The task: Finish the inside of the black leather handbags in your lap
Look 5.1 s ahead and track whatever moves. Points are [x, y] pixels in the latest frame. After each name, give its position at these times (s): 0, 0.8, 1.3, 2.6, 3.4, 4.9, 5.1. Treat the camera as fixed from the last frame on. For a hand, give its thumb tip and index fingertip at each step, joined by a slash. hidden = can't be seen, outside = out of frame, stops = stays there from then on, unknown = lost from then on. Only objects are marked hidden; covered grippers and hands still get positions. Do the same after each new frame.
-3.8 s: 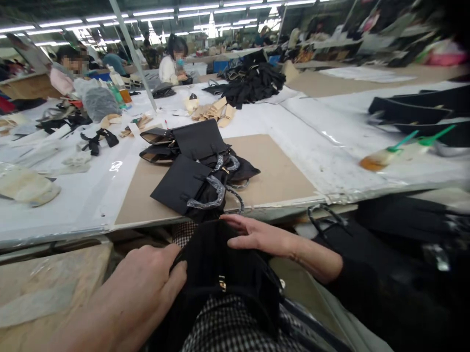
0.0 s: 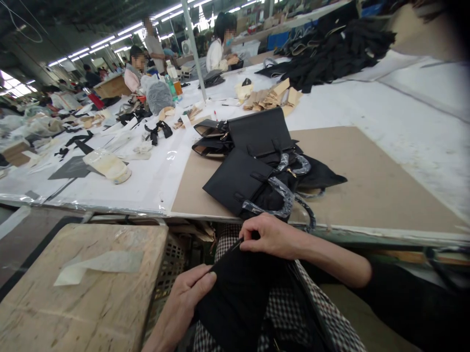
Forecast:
black leather handbag with wrapped handles: [242, 298] [241, 300] [238, 295] [255, 282] [266, 282] [269, 279] [269, 278]
left hand: [216, 273]/[226, 273] [228, 257]/[223, 272] [223, 265]/[231, 262] [269, 245]/[260, 251] [273, 245]/[263, 245] [276, 244]/[261, 248] [276, 243]/[264, 249]
right hand: [243, 246]/[250, 247] [241, 248]/[239, 243] [237, 249]/[236, 241] [271, 239]/[273, 249] [291, 238]/[293, 237] [292, 242]/[282, 233] [286, 239]/[279, 239]

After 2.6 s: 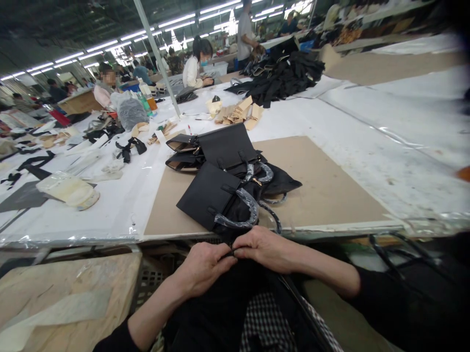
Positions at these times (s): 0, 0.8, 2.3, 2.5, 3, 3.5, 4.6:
black leather handbag with wrapped handles: [224, 303] [234, 301] [236, 298] [236, 296] [237, 301] [235, 287] [259, 290]
left hand: [236, 260]/[230, 266] [240, 258]/[231, 261] [242, 257]/[228, 264] [242, 256]/[232, 264] [241, 257]/[238, 263] [219, 255]/[217, 263] [238, 264]/[241, 252]
right hand: [237, 253]/[241, 263] [255, 249]/[258, 248] [256, 253]/[247, 245] [250, 251]/[245, 251] [253, 241]/[255, 246] [273, 327]/[269, 249] [278, 268]/[268, 252]

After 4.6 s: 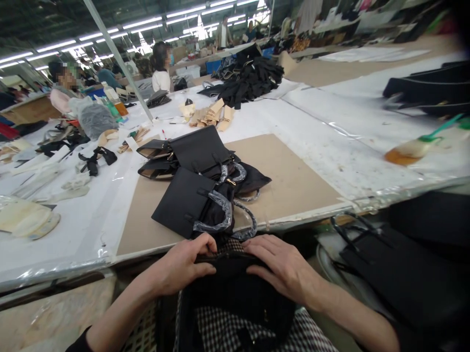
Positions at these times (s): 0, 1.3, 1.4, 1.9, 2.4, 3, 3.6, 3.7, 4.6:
black leather handbag with wrapped handles: [235, 293] [234, 297] [235, 298] [238, 300] [241, 304] [249, 294] [251, 295] [252, 299] [257, 315]
left hand: [213, 270]/[215, 257] [212, 271]/[208, 262] [213, 270]/[209, 262] [213, 270]/[212, 263] [229, 271]/[226, 267] [231, 257]/[218, 261] [231, 255]/[222, 254] [231, 258]/[226, 250] [215, 281]/[220, 279]
right hand: [252, 266]/[243, 251] [246, 260]/[240, 263] [244, 258]/[241, 264] [245, 272]/[247, 276] [240, 263]/[246, 267] [270, 273]/[261, 272] [268, 269]/[262, 276] [268, 271]/[264, 280] [257, 268]/[254, 267]

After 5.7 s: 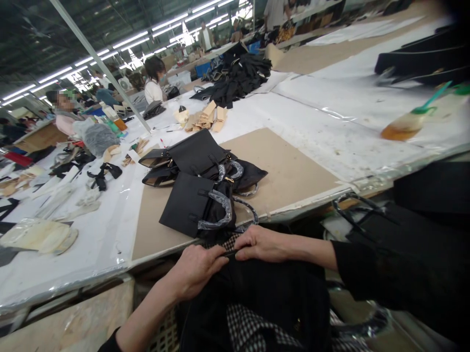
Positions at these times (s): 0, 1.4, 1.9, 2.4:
black leather handbag with wrapped handles: [261, 296] [258, 306] [277, 313] [274, 274]
left hand: [225, 259]/[225, 259] [216, 258]/[217, 270] [207, 239]/[210, 241] [224, 279]/[228, 262]
right hand: [240, 259]/[243, 265] [231, 257]/[236, 263] [226, 257]/[228, 257] [292, 235]/[273, 246]

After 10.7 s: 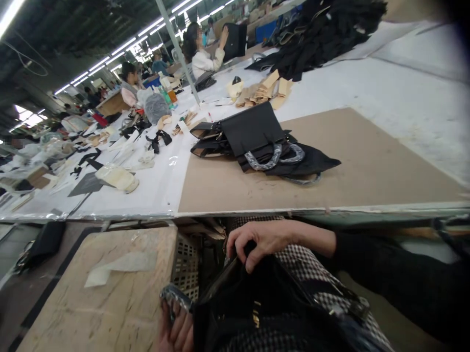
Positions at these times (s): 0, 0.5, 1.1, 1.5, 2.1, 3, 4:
black leather handbag with wrapped handles: [253, 308] [244, 300] [236, 308] [233, 311] [239, 305] [246, 300] [268, 297]
right hand: [252, 274]/[249, 267] [227, 259]/[235, 257] [231, 259]/[239, 261] [231, 259]/[240, 259] [234, 258]/[241, 261] [246, 252]/[251, 255] [328, 330]/[299, 261]

